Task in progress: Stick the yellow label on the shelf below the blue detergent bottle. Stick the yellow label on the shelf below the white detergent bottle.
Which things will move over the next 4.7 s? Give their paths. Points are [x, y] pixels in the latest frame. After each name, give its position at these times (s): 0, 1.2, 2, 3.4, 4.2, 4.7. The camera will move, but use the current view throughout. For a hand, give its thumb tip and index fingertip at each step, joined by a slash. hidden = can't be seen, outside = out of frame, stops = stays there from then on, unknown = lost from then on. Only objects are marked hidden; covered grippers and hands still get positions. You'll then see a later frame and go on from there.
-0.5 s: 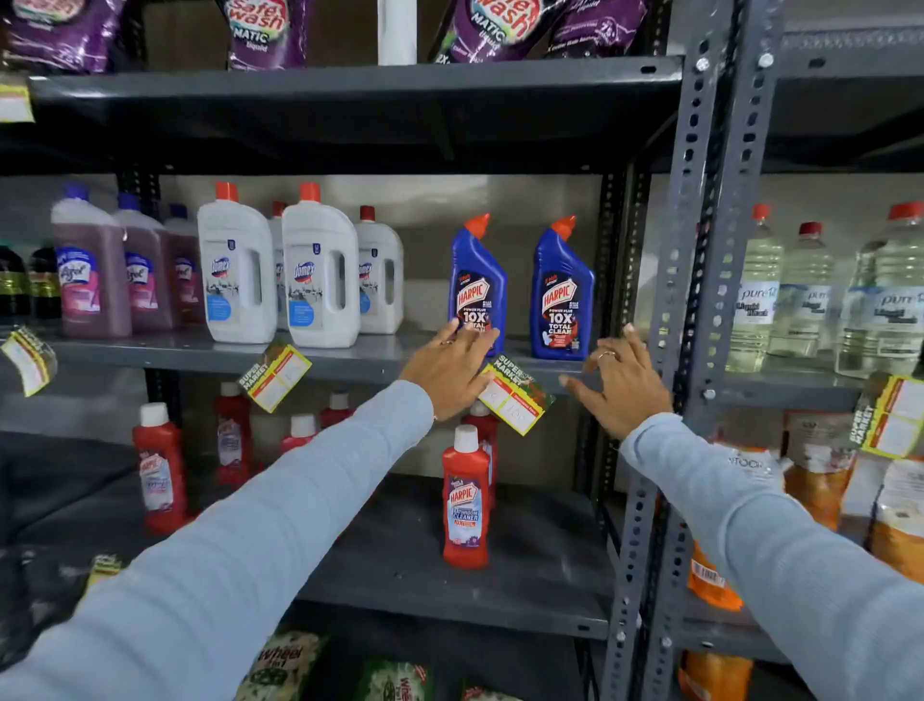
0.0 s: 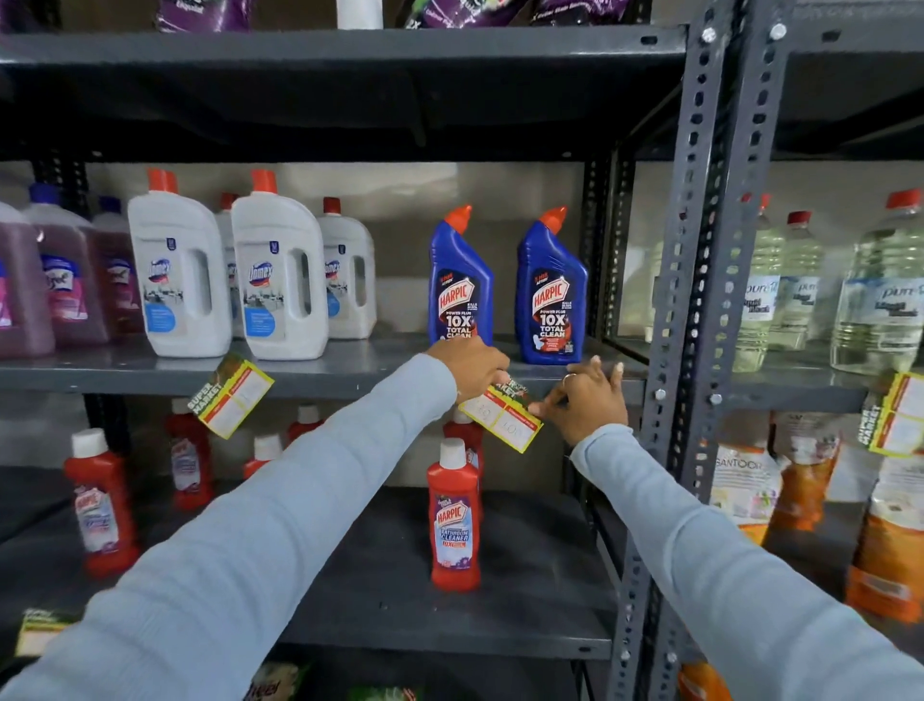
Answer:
yellow price label: [502, 413] [520, 411] [550, 412] stops
yellow price label: [231, 396] [231, 396] [231, 396] [224, 439] [212, 402] [210, 401]
left hand: [499, 372]/[489, 379] [504, 383]/[488, 379] [343, 409]/[349, 375] [194, 418]/[194, 417] [196, 370]/[180, 381] [174, 379]/[159, 389]
right hand: [531, 403]/[548, 399] [538, 385]/[573, 374] [448, 406]/[448, 383] [232, 423]/[252, 413] [219, 372]/[258, 375] [248, 377]/[238, 376]

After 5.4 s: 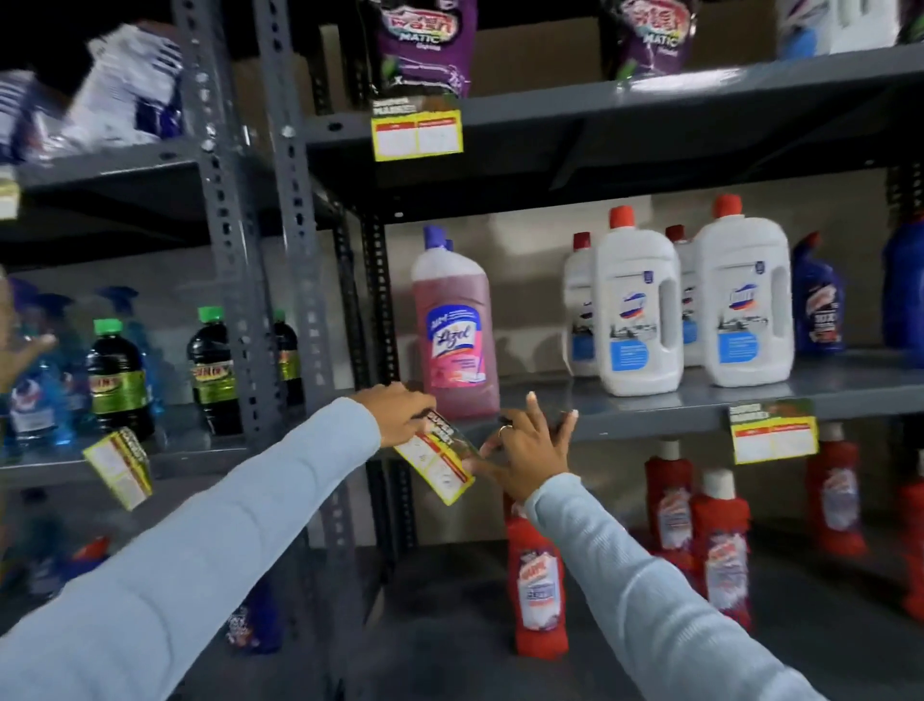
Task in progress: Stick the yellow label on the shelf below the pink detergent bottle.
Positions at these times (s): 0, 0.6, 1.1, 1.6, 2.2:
yellow price label: [437, 455] [444, 468] [465, 489] [457, 462] [454, 461]
left hand: [426, 423]/[431, 412] [436, 424]/[434, 435] [441, 477]/[437, 477] [437, 438]/[416, 455] [429, 439]/[403, 449]
right hand: [468, 458]/[483, 453] [477, 447]/[488, 444] [481, 467]/[498, 454] [469, 427]/[495, 432] [484, 433]/[490, 427]

